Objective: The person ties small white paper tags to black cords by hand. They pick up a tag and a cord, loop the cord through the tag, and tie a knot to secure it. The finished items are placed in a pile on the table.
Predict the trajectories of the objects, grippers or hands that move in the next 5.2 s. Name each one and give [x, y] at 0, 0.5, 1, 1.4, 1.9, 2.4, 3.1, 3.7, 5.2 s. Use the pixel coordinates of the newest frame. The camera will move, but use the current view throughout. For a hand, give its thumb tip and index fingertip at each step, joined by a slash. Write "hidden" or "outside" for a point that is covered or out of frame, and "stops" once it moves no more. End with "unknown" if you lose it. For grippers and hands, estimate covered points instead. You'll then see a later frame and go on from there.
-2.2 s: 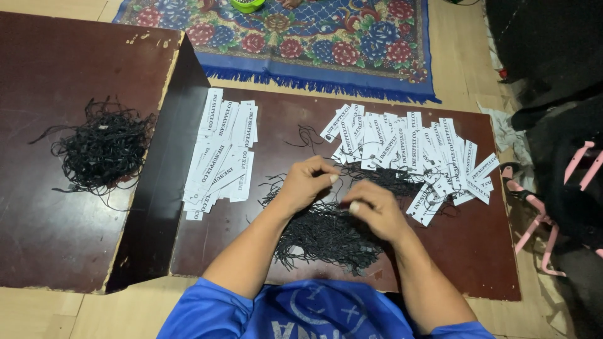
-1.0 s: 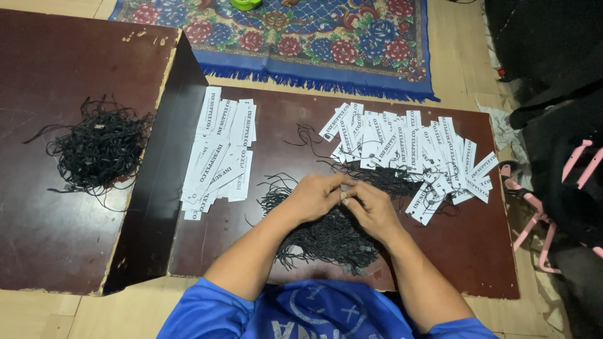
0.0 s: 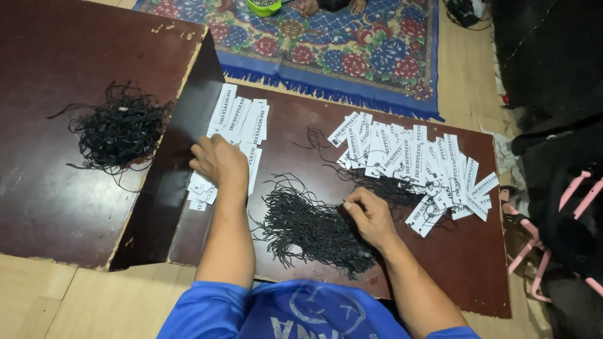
white printed paper tag: hidden hidden hidden [259, 129] [318, 176] [342, 201] [341, 202] [342, 203] [346, 202]
thin black cord: [341, 203] [343, 203] [347, 200] [353, 194] [351, 198] [355, 195] stops
left hand: [233, 149]/[222, 146] [235, 136]/[234, 140] [263, 130]/[264, 135] [261, 126]/[264, 126] [321, 164]/[327, 149] [350, 190]/[357, 185] [349, 191]/[357, 186] [351, 190]/[358, 186] [355, 195]/[362, 188]
right hand: [347, 201]/[347, 206] [349, 201]/[348, 206] [351, 200]/[350, 204] [357, 196]/[356, 198] [355, 196]/[354, 200] [358, 193]/[357, 197] [354, 194]/[355, 201] stops

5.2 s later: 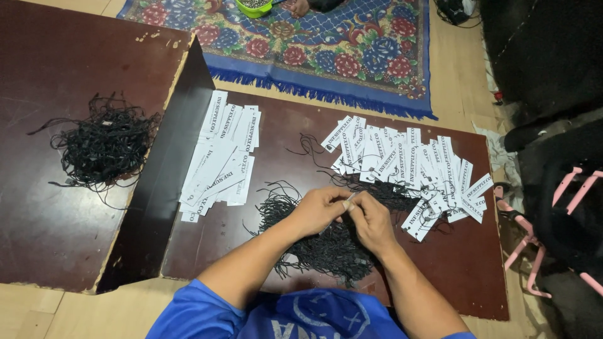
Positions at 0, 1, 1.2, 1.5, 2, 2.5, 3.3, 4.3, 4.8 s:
white printed paper tag: [340, 211] [341, 218] [341, 220] [340, 216] [340, 219] [341, 219] [342, 219] [336, 222] [335, 226]
left hand: [348, 204]/[355, 196] [351, 214]/[354, 197] [351, 210]/[354, 197] [348, 207]/[352, 194] [350, 214]/[355, 199] [350, 213]/[355, 198] [350, 213]/[355, 199] [346, 201]/[351, 200] [345, 202]/[343, 203]

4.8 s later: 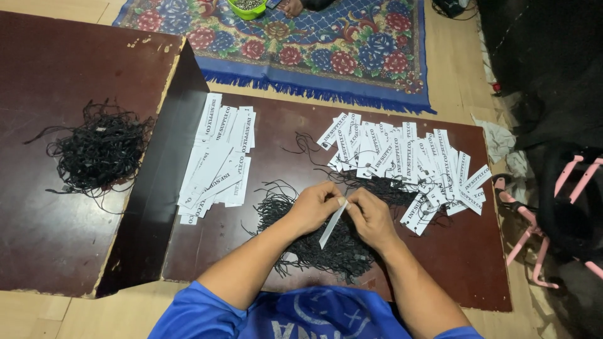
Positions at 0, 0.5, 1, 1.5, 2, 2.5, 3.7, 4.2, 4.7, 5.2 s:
white printed paper tag: [333, 223] [332, 223] [335, 224] [335, 221] [330, 221] [337, 196] [350, 177] [380, 163] [408, 150] [418, 152]
thin black cord: [344, 200] [343, 199] [343, 198] [341, 195] [340, 194] [341, 191] [345, 193] [355, 188] [365, 184] [370, 182]
left hand: [341, 199]/[340, 201] [337, 200]/[337, 204] [340, 200]/[339, 205] [338, 197]/[337, 200] [333, 188]/[334, 192] [329, 183]/[328, 183] [336, 188]/[332, 180] [328, 181]/[330, 180] [323, 179]/[325, 176] [317, 174]/[320, 169]
right hand: [347, 200]/[347, 207] [344, 203]/[345, 206] [346, 201]/[345, 203] [342, 210]/[346, 192] [346, 208]/[350, 204] [351, 201]/[351, 207] [359, 192]/[358, 196] [385, 182]/[385, 183] [409, 177]/[413, 172] [414, 176]/[422, 166]

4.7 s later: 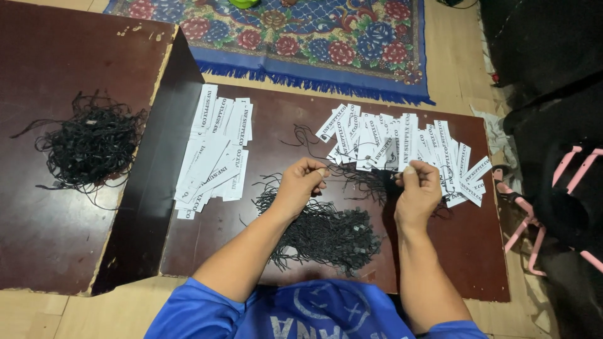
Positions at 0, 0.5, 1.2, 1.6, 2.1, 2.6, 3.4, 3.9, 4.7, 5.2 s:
thin black cord: hidden hidden [331, 205] [327, 197] [340, 194] [352, 180] [340, 169] [331, 185] [339, 195] [331, 194]
left hand: [322, 173]/[324, 169] [316, 167]/[319, 162] [315, 168]/[319, 163] [325, 178]/[329, 173] [337, 196]/[339, 189] [326, 177]/[330, 182] [295, 153]/[299, 159] [315, 168]/[313, 169] [342, 197]/[330, 206] [225, 146]/[205, 137]
right hand: [409, 170]/[413, 164] [414, 168]/[423, 158] [338, 205]/[337, 204] [332, 204]/[335, 206] [344, 197]/[343, 198] [383, 182]/[380, 177] [394, 180]/[393, 175] [343, 210]/[337, 208] [340, 198]/[338, 203] [339, 197]/[340, 203]

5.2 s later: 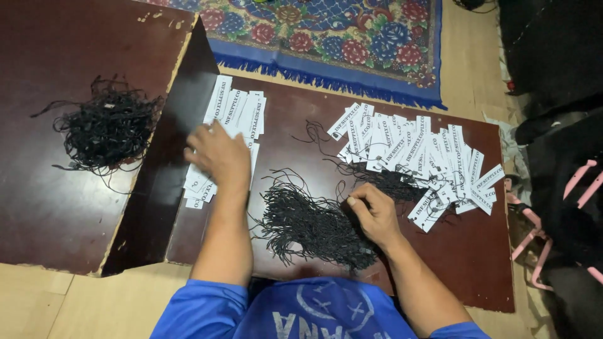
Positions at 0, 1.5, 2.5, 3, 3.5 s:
thin black cord: [341, 192] [339, 194] [371, 192] [365, 193] [358, 193]
white printed paper tag: hidden [259, 124] [348, 196] [338, 194] [343, 200]
left hand: [237, 138]/[218, 128] [268, 133]/[269, 130] [331, 192]/[339, 183] [346, 185]/[354, 181] [356, 193]/[364, 185]
right hand: [349, 196]/[350, 202] [349, 199]/[350, 203] [371, 185]/[370, 188] [369, 184]/[367, 186] [363, 189]/[361, 190]

